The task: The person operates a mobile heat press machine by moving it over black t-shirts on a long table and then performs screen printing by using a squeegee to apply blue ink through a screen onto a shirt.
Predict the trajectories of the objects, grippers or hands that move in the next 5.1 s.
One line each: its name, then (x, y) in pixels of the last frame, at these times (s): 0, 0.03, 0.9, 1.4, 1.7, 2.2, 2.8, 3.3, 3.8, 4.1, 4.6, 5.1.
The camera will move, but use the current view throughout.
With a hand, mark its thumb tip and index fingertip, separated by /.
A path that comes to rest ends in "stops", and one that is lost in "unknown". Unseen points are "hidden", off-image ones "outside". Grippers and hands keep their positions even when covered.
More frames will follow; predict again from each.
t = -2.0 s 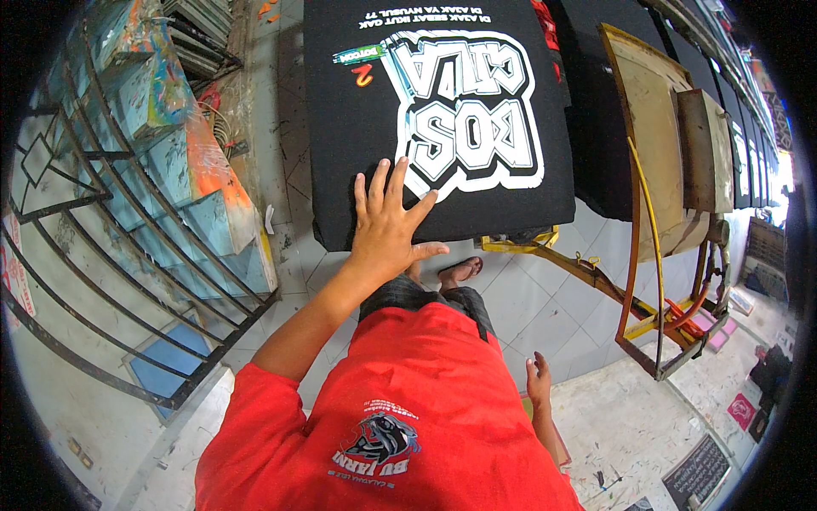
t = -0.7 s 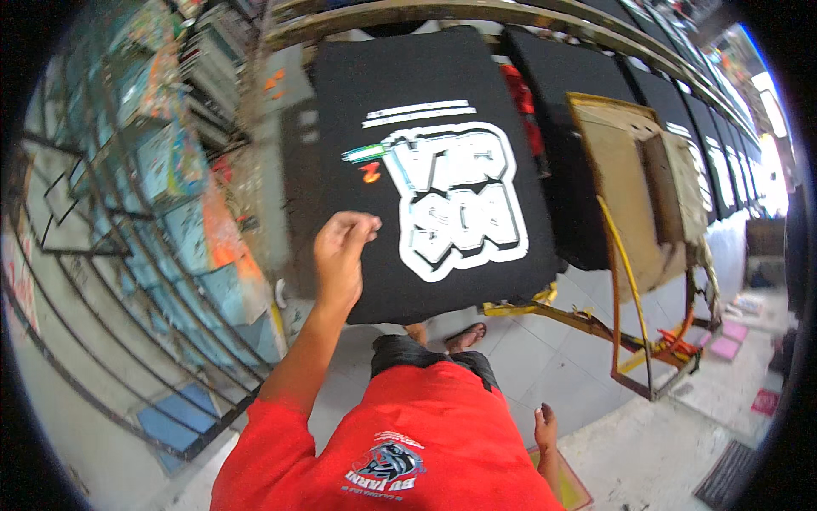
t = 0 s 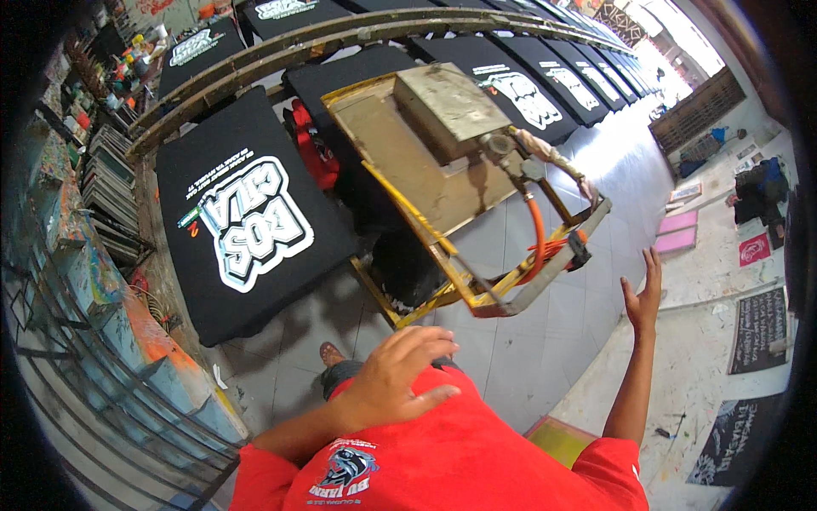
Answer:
mobile heat press machine with yellow frame: (470, 172) (470, 172) (469, 168) (453, 171) (442, 166) (421, 139) (410, 121) (407, 115) (410, 116) (422, 121) (417, 119) (435, 129)
left hand: (454, 391)/(451, 348) (475, 392)/(473, 346) (540, 301)/(529, 277) (521, 290)/(494, 283) (511, 280)/(486, 282) (478, 246)/(446, 243) (461, 204)/(421, 200) (460, 191)/(422, 187) (468, 193)/(430, 187) (470, 184)/(440, 174) (441, 264)/(423, 252) (478, 217)/(444, 206)
right hand: (625, 279)/(645, 251) (624, 273)/(644, 243) (585, 229)/(586, 203) (575, 230)/(584, 209) (567, 224)/(577, 204) (544, 202)/(556, 182) (526, 167)/(534, 150) (522, 154)/(529, 137) (526, 153)/(534, 138) (531, 145)/(536, 137) (540, 143)/(543, 142) (550, 153)/(551, 152)

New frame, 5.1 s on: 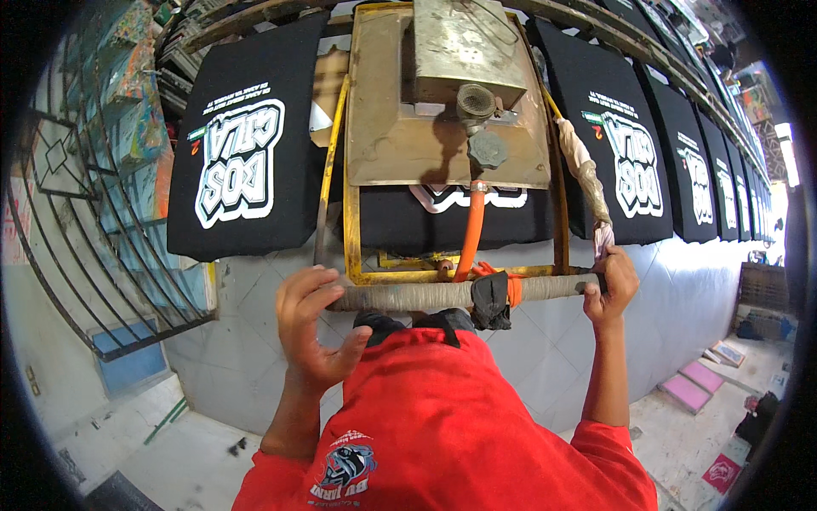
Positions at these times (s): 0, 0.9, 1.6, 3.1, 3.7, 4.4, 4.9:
mobile heat press machine with yellow frame: (470, 148) (474, 150) (478, 151) (352, 324) (289, 354) (284, 353) (218, 368)
left hand: (374, 326)/(337, 289) (396, 317)/(358, 291) (387, 313)/(342, 286) (313, 428)/(277, 418) (285, 446)/(249, 438) (289, 454)/(261, 435) (233, 437)/(207, 424)
right hand: (585, 282)/(599, 272) (574, 277)/(594, 276) (568, 268)/(589, 272) (480, 398)/(498, 401) (419, 432)/(437, 435) (447, 423)/(459, 423) (341, 441)/(358, 446)

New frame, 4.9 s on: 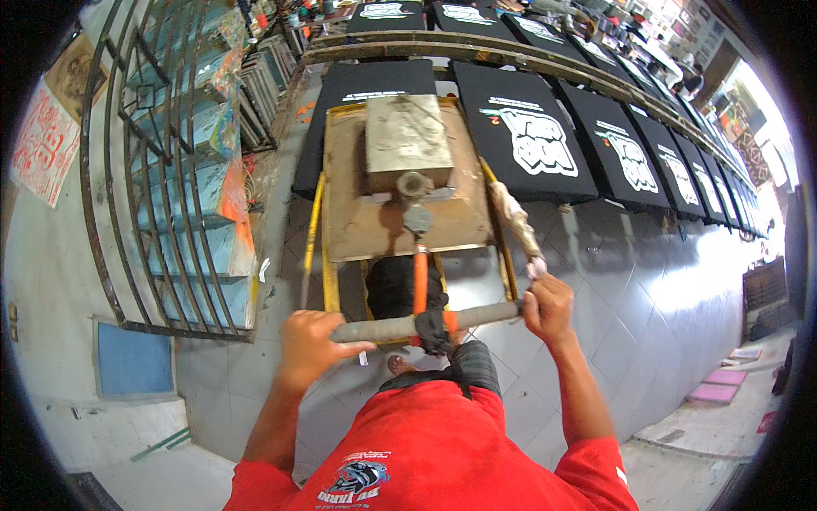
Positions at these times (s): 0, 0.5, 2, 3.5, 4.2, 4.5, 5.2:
mobile heat press machine with yellow frame: (415, 220) (350, 180) (353, 174) (350, 131) (351, 141) (357, 134) (367, 131)
left hand: (370, 347)/(334, 332) (279, 288)/(252, 271) (313, 286)/(280, 271) (316, 190)/(292, 177) (315, 188)/(296, 175) (322, 191)/(303, 177) (314, 228)/(283, 212)
right hand: (522, 293)/(534, 300) (415, 268)/(441, 260) (450, 258)/(472, 254) (426, 164)/(453, 170) (425, 179)/(454, 162) (438, 184)/(465, 167) (429, 213)/(463, 200)

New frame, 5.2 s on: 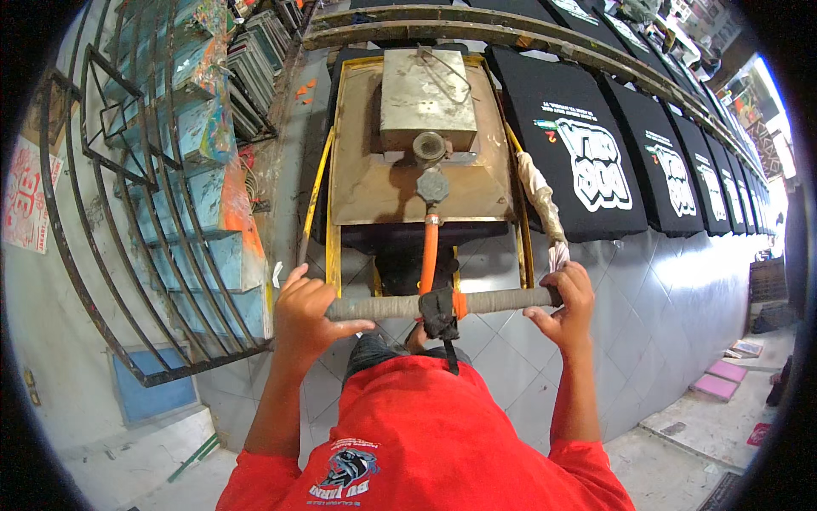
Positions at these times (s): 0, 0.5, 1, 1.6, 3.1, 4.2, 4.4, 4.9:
mobile heat press machine with yellow frame: (430, 187) (422, 195) stops
left hand: (371, 328)/(326, 308) (361, 343)/(317, 319) (354, 348)/(311, 325) (365, 340)/(328, 318) (350, 315)/(312, 298) stops
right hand: (518, 311)/(550, 286) (512, 313)/(545, 299) (505, 321)/(537, 304) (530, 292)/(550, 289) (531, 276)/(542, 285) stops

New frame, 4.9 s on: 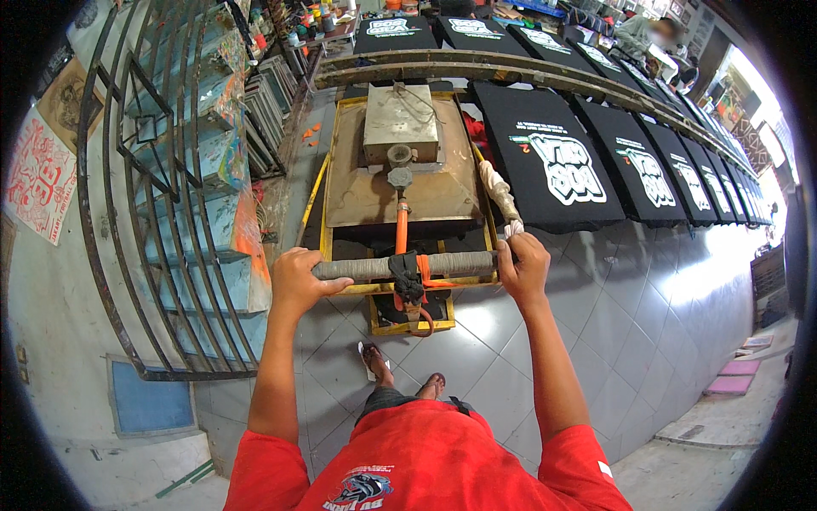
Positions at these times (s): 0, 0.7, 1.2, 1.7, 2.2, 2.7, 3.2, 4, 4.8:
mobile heat press machine with yellow frame: (401, 180) (404, 190) (403, 189) (401, 189) (389, 198) (385, 197) (395, 191) (392, 162) (407, 147)
left hand: (348, 283)/(316, 270) (355, 299)/(319, 284) (352, 300)/(319, 283) (354, 300)/(319, 284) (366, 297)/(329, 286) (367, 299)/(329, 286) (362, 298)/(325, 284) (352, 249)/(315, 238) (379, 240)/(340, 231)
right hand: (501, 243)/(512, 253) (506, 253)/(518, 263) (507, 253)/(519, 265) (489, 243)/(503, 232) (403, 199)/(417, 176) (432, 218)/(445, 183) (495, 288)/(506, 256) (469, 244)/(491, 229) (490, 225)/(506, 207)

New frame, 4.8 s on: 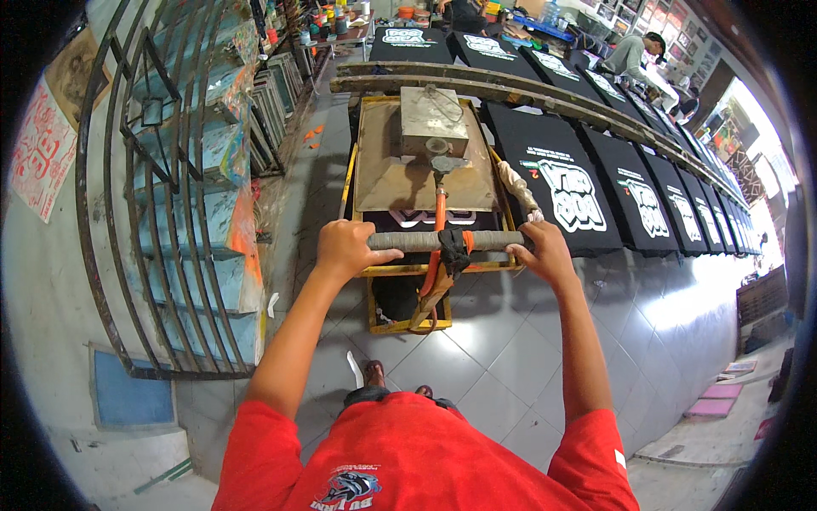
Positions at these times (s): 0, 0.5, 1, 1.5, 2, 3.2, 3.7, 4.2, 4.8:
mobile heat press machine with yellow frame: (435, 167) (434, 170) (433, 172) (440, 203) (435, 228) (469, 307) (534, 418) (602, 449) (631, 437)
left hand: (400, 257)/(360, 245) (388, 264)/(350, 250) (390, 269)/(351, 254) (390, 312)/(351, 296) (382, 340)/(342, 322) (391, 405)/(357, 376) (431, 476)/(420, 444) (530, 460)/(543, 422) (575, 478)/(590, 447)
right hand: (508, 250)/(523, 233) (501, 258)/(517, 241) (502, 261)/(518, 245) (509, 300)/(531, 287) (504, 328)/(525, 313) (505, 429)/(532, 422) outside outside outside

